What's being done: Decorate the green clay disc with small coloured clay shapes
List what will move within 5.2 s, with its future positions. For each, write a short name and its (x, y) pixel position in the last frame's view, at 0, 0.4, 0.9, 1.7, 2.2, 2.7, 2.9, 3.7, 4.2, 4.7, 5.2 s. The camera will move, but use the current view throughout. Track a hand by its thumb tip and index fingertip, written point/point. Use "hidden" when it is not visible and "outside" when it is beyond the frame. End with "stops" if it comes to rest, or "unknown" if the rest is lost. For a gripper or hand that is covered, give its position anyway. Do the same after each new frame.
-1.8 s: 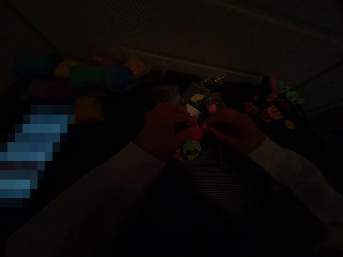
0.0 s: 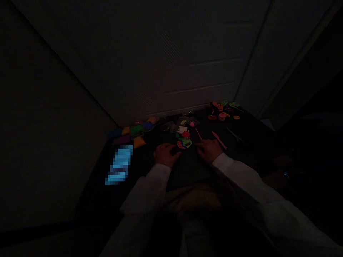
left hand: (180, 152)/(176, 147) (176, 147)/(174, 143) (183, 131)/(181, 130) (185, 133)/(185, 131) (174, 149)/(175, 145) (170, 156)/(172, 151) stops
right hand: (198, 149)/(195, 147) (197, 140)/(195, 139) (189, 131)/(188, 130) (190, 130)/(189, 130) (195, 147)/(194, 148) (194, 158)/(195, 156) (195, 156)/(192, 153) stops

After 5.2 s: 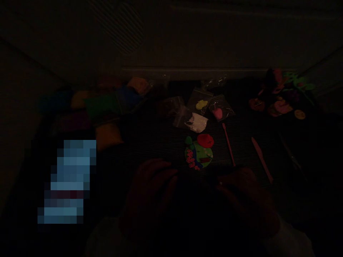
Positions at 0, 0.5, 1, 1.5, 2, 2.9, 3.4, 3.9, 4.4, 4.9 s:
clear bag of white clay: (197, 121) (197, 121) (197, 121) (197, 121) (197, 121) (197, 121) (197, 121) (197, 121) (196, 121) (179, 114)
left hand: (172, 181)/(176, 170) (172, 180)/(177, 171) (172, 180)/(176, 170) (172, 180)/(176, 171) (169, 180)/(173, 170) (166, 177)/(170, 168) (166, 176)/(170, 168) (164, 143)/(164, 138) (180, 120)/(176, 121) (159, 113)/(159, 114)
right hand: (221, 189)/(219, 182) (222, 189)/(217, 179) (225, 185)/(218, 177) (224, 185)/(219, 182) (220, 189)/(219, 187) (223, 193)/(221, 189) (225, 191)/(221, 188) (226, 191)/(223, 189) (230, 188)/(225, 181) (226, 190)/(227, 186)

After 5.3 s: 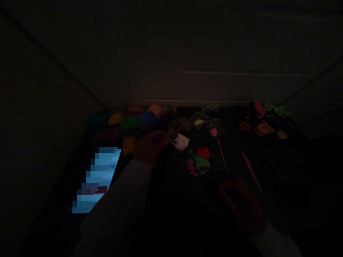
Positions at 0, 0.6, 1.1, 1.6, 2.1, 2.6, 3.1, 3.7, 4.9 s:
clear bag of white clay: (180, 141) (183, 143) (184, 144) (175, 140) (172, 135) (170, 129) (170, 130) (173, 129) (170, 128)
left hand: (170, 140)/(165, 135) (174, 140)/(168, 139) (176, 141)/(169, 140) (167, 136)/(164, 137) (160, 133)/(159, 134) (158, 132)/(158, 134) (167, 136)/(163, 134) (171, 140)/(171, 135) (163, 141)/(167, 133)
right hand: (220, 194)/(219, 188) (221, 195)/(219, 190) (221, 195)/(219, 189) (222, 195)/(220, 189) (220, 195)/(223, 192) (222, 195)/(221, 192) (220, 196)/(224, 195) (219, 195)/(224, 193) (223, 192)/(219, 186)

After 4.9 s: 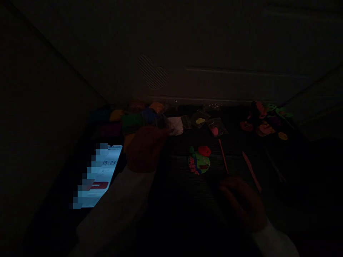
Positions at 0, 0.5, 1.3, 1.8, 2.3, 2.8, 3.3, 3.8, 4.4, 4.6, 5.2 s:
clear bag of white clay: (174, 126) (174, 160) (189, 205) (173, 206) (169, 201) (165, 197) (168, 204) (181, 215) outside outside outside
left hand: (166, 138)/(170, 130) (155, 161)/(160, 156) (162, 199)/(166, 182) (178, 223)/(172, 189) (185, 223)/(172, 185) (179, 213)/(166, 183) (180, 226)/(171, 191) (188, 239)/(179, 200) outside/(197, 226) outside/(199, 238) outside/(196, 235)
right hand: (223, 191)/(220, 185) (224, 193)/(223, 191) (200, 255)/(198, 249) outside/(175, 244) (168, 254)/(172, 237) (167, 255)/(173, 241) (190, 252)/(188, 241) (233, 243)/(221, 230) outside outside outside

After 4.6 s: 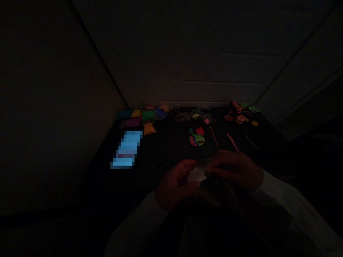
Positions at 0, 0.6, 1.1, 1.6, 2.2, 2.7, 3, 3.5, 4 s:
clear bag of white clay: (198, 173) (196, 170) (196, 169) (197, 173) (196, 173) (200, 179) (203, 184) (200, 174) (200, 178)
left hand: (200, 183)/(197, 164) (196, 177)/(195, 163) (190, 165)/(194, 164) (192, 166)/(192, 170) (189, 169)/(190, 172) (195, 175)/(197, 171) (198, 177)/(201, 176) (192, 170)/(191, 171) (198, 165)/(199, 164)
right hand: (213, 172)/(207, 170) (209, 173)/(200, 170) (205, 175)/(199, 173) (213, 174)/(210, 171) (214, 170)/(210, 164) (210, 171)/(206, 168) (205, 172)/(199, 167) (211, 166)/(207, 166) (206, 166)/(199, 161)

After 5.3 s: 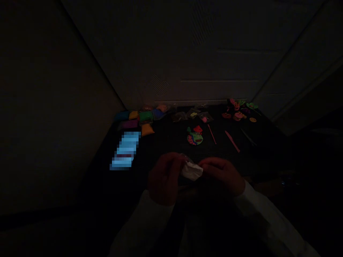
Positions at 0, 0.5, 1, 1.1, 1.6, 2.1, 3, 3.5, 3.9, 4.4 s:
clear bag of white clay: (191, 169) (188, 172) (189, 170) (189, 168) (189, 167) (190, 167) (192, 163) (193, 161) stops
left hand: (178, 157)/(180, 157) (181, 164)/(182, 158) (179, 161)/(179, 157) (177, 160)/(178, 157) (178, 160)/(177, 158) (177, 161)/(178, 158) (186, 155)/(184, 153) (185, 155)/(185, 155) (145, 144)/(148, 140) (128, 142)/(124, 138)
right hand: (202, 167)/(199, 166) (197, 176)/(195, 176) (198, 171)/(199, 172) (200, 168)/(201, 170) (201, 165)/(198, 162) (200, 161)/(199, 166) (197, 160)/(194, 159) (198, 159)/(195, 157) stops

